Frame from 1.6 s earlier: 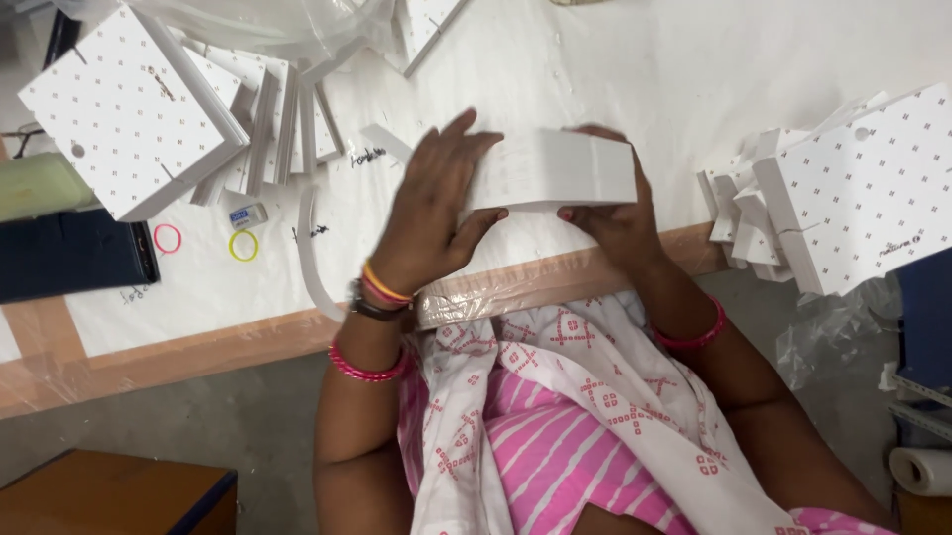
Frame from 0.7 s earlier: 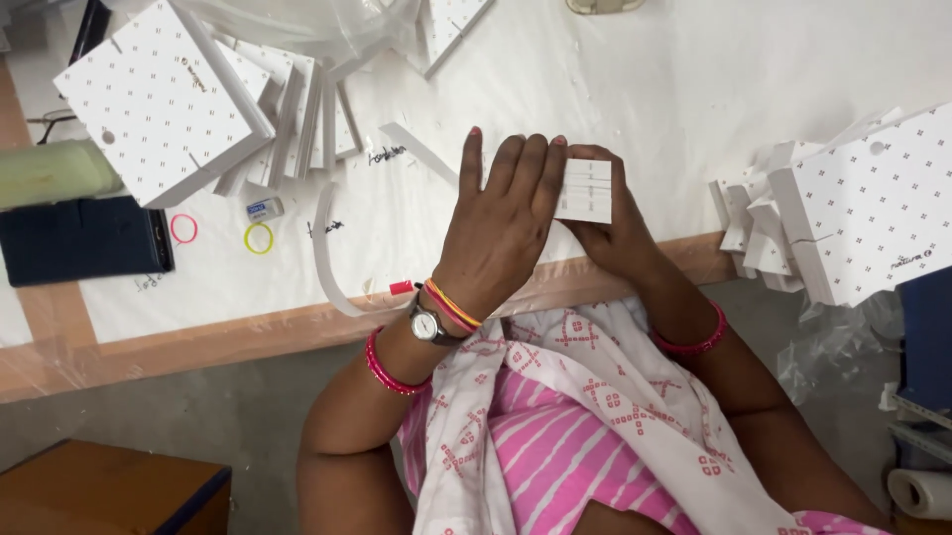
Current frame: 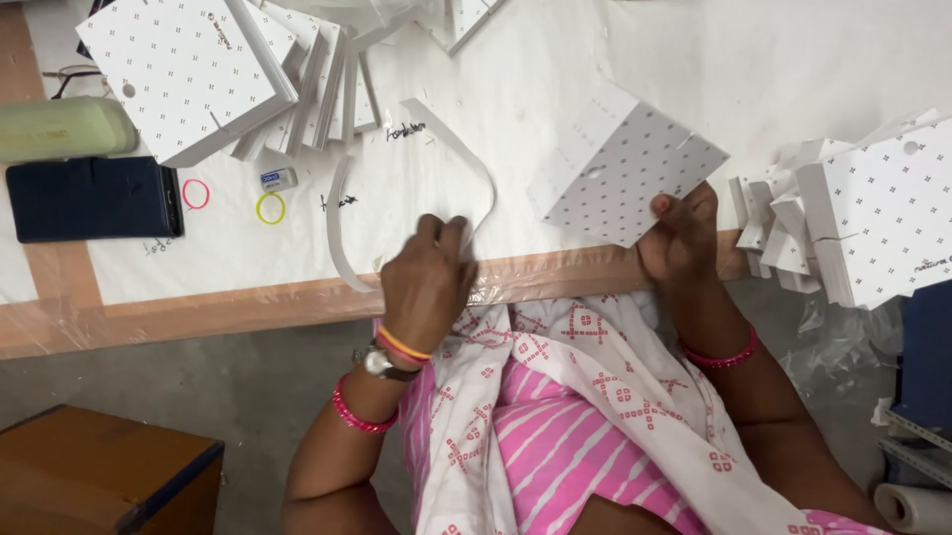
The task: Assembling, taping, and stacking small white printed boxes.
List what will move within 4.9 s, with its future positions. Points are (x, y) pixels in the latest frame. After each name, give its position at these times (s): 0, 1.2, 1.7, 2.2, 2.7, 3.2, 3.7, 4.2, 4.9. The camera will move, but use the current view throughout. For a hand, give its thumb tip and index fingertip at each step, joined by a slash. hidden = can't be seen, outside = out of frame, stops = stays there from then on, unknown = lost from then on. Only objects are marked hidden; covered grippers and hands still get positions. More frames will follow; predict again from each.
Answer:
stack of white patterned cards: (632, 168) (608, 144) (563, 155) (540, 126) (569, 160) (546, 159) (547, 154) (594, 156) (608, 147)
long white paper strip: (479, 215) (504, 251) (520, 237) (538, 230) (542, 235) (544, 231) (535, 260) (535, 260) (522, 199)
left hand: (479, 268)/(456, 211) (510, 240)/(488, 206) (510, 255)/(479, 222) (568, 282)/(539, 245) (542, 282)/(541, 247) (542, 287)/(544, 246) (494, 204)/(476, 162) (539, 237)/(495, 175) (531, 266)/(522, 209)
right hand: (657, 204)/(662, 173) (652, 166)/(643, 132) (605, 160)/(608, 142) (578, 130)/(584, 119) (609, 162)/(606, 153) (587, 160)/(585, 154) (584, 161)/(582, 159) (626, 169)/(623, 157) (649, 157)/(646, 135)

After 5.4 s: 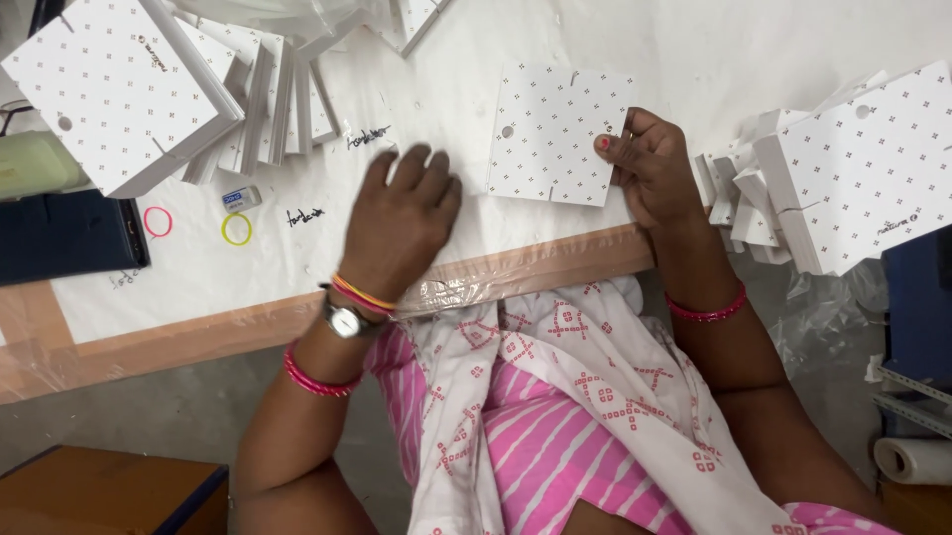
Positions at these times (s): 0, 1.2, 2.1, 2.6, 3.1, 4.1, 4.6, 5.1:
stack of white patterned cards: (558, 134) (556, 142) (483, 200) (474, 181) (460, 172) (472, 174) stops
long white paper strip: (439, 171) (355, 260) (358, 203) (348, 204) (336, 199) (355, 192) stops
left hand: (440, 204)/(446, 182) (499, 275)/(461, 185) (457, 223)/(437, 177) (448, 204)/(423, 163) (435, 194)/(416, 162) (452, 195)/(434, 164) (450, 196)/(389, 128) (454, 197)/(392, 146)
right hand: (603, 140)/(597, 121) (595, 142)/(594, 134) (556, 193)/(547, 168) (570, 186)/(556, 154) (559, 190)/(559, 151) (569, 144)/(575, 129) (521, 154)/(531, 148) (521, 186)/(542, 137)

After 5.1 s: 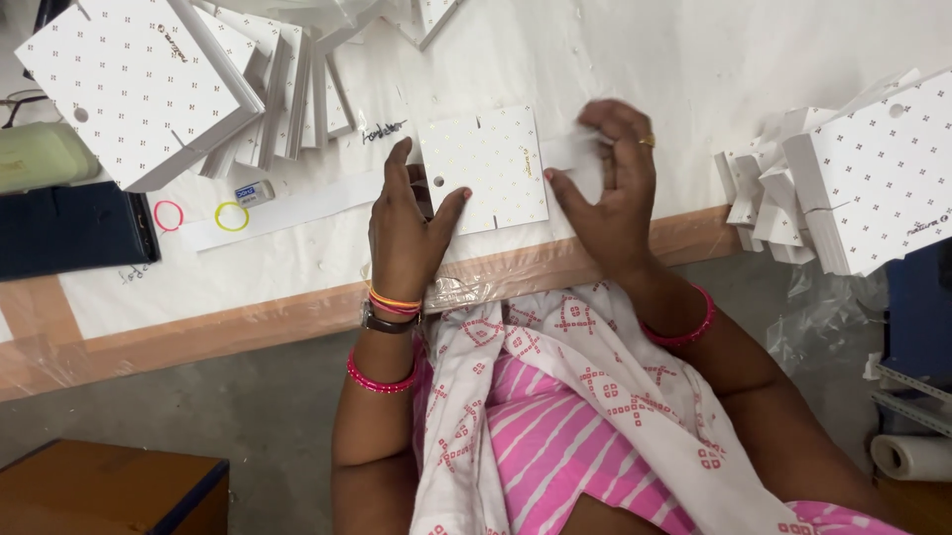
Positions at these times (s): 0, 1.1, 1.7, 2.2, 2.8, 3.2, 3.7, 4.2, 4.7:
stack of white patterned cards: (483, 169) (496, 169) (492, 166) (489, 168) (496, 173) (495, 178) (486, 178) (486, 186) (505, 191)
long white paper strip: (364, 189) (375, 190) (375, 190) (375, 190) (375, 190) (375, 190) (352, 203) (511, 117) (501, 118)
left hand: (466, 193)/(405, 139) (473, 184)/(507, 106) (473, 185)/(501, 102) (475, 192)/(408, 147) (474, 212)/(437, 172) (470, 215)/(446, 172) (445, 205)/(441, 156) (437, 199)/(451, 156) (468, 218)/(462, 178)
right hand: (536, 183)/(560, 135) (514, 230)/(548, 133) (531, 242)/(573, 153) (540, 207)/(565, 149) (544, 212)/(559, 161) (573, 198)/(609, 142) (583, 120)/(627, 36) (523, 72)/(502, 17) (520, 60)/(538, 23)

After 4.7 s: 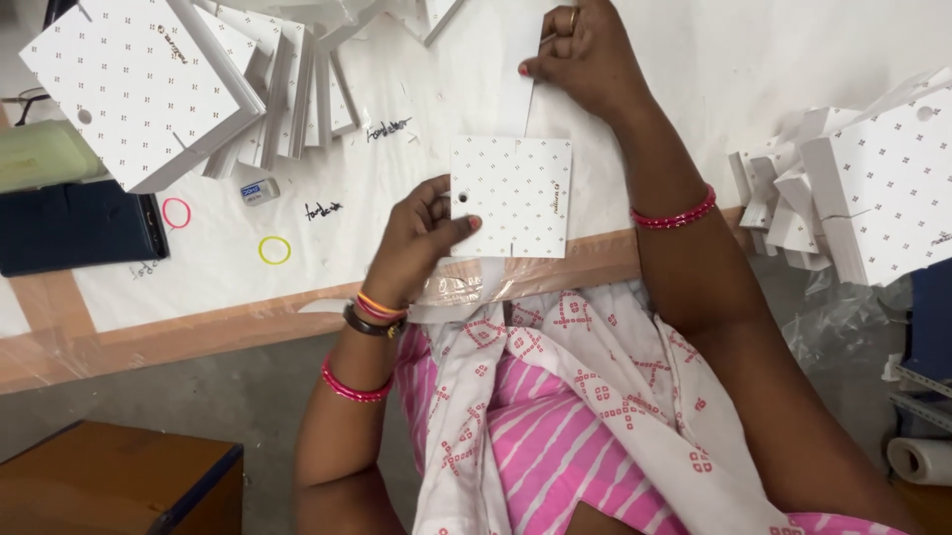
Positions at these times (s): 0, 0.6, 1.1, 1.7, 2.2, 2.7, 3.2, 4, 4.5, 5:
stack of white patterned cards: (510, 196) (495, 182) (510, 181) (508, 182) (510, 186) (505, 186) (510, 183) stops
long white paper strip: (506, 122) (507, 258) (513, 258) (512, 258) (515, 273) (514, 272) (515, 260) stops
left hand: (472, 224)/(467, 183) (465, 217)/(454, 175) (483, 217)/(468, 182) (484, 215)/(437, 139) (519, 251)/(510, 182) (523, 248)/(497, 188) (500, 229)/(483, 175) (501, 162)/(499, 149) (472, 100)/(467, 98) (475, 126)/(448, 90)
right hand: (526, 61)/(545, 22) (515, 51)/(531, 21) (512, 51)/(529, 16) (503, 76)/(501, 31) (503, 116)/(500, 95) (512, 171)/(509, 170) (525, 215)/(522, 199) (520, 248)/(519, 202) (527, 201)/(566, 89) (540, 191)/(597, 94)

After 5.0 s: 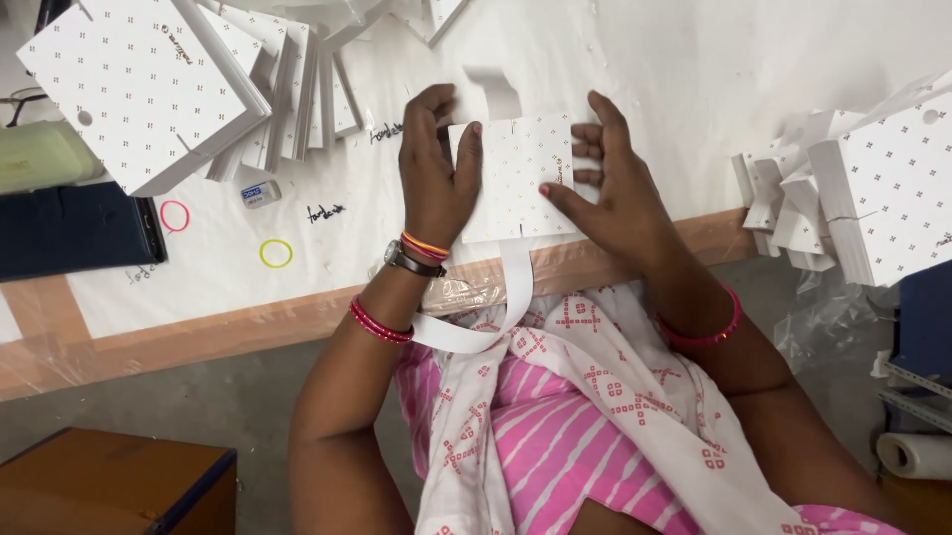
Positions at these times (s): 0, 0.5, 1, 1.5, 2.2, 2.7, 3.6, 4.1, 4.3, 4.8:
stack of white patterned cards: (513, 177) (516, 179) (515, 177) (513, 176) (513, 186) (529, 201) (530, 206) (549, 206) (543, 204) (537, 202)
long white paper strip: (516, 257) (516, 257) (516, 257) (516, 257) (516, 257) (516, 257) (516, 257) (516, 257) (516, 257) (540, 276)
left hand: (475, 127)/(448, 90) (475, 204)/(429, 147) (473, 207)/(442, 155) (471, 205)/(449, 155) (472, 219)/(455, 161) (492, 230)/(464, 166) (481, 239)/(465, 175) (503, 219)/(497, 199) (500, 216)/(496, 199) (482, 119)/(462, 116)
right hand: (539, 191)/(595, 96) (561, 198)/(601, 117) (564, 195)/(594, 125) (563, 195)/(592, 123) (560, 194)/(584, 122) (562, 225)/(576, 144) (557, 221)/(578, 152) (582, 208)/(572, 172) (576, 201)/(568, 163) (571, 203)/(568, 152)

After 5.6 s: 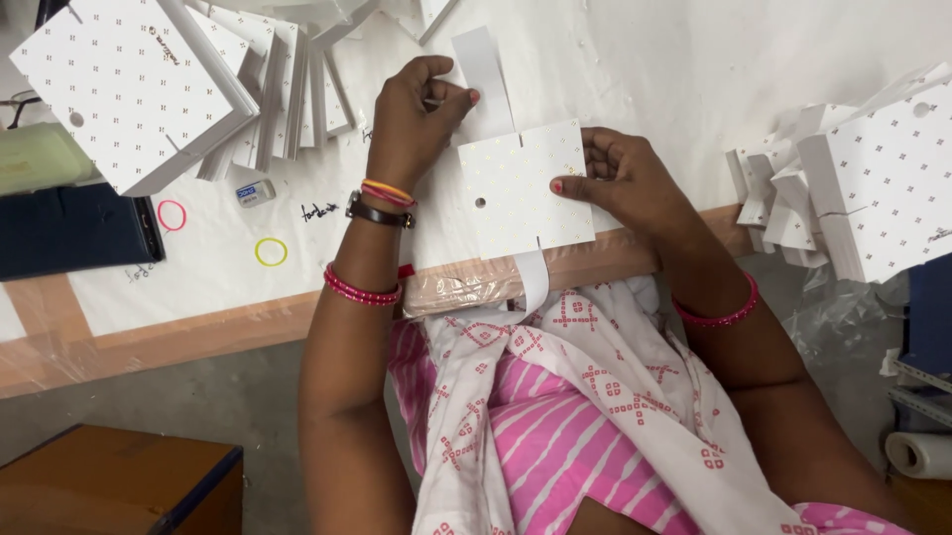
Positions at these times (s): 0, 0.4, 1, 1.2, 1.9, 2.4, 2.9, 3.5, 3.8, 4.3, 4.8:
stack of white patterned cards: (527, 189) (522, 194) (503, 181) (499, 170) (495, 172) (498, 175) (515, 177) (518, 183) (516, 183) (516, 180) (505, 181)
long white paper strip: (531, 265) (529, 273) (522, 262) (517, 263) (511, 258) (509, 258) (509, 255) (514, 260) (513, 261) (506, 257) (501, 257)
left hand: (473, 96)/(447, 64) (493, 180)/(478, 125) (474, 169)/(472, 150) (464, 165)/(463, 146) (457, 178)/(451, 157) (460, 181)/(453, 159) (483, 195)/(472, 175) (490, 202)/(473, 182) (489, 202)/(472, 180) (484, 200)/(467, 175) (477, 199)/(461, 177)
right hand: (556, 188)/(557, 147) (552, 193)/(551, 134) (532, 285)/(532, 271) (522, 308)/(520, 270) (512, 320)/(513, 271) (511, 320)/(513, 273) (513, 321)/(513, 275) (569, 95)/(561, 72) (502, 80)/(494, 50) (521, 70)/(518, 23) (534, 31)/(516, 15)

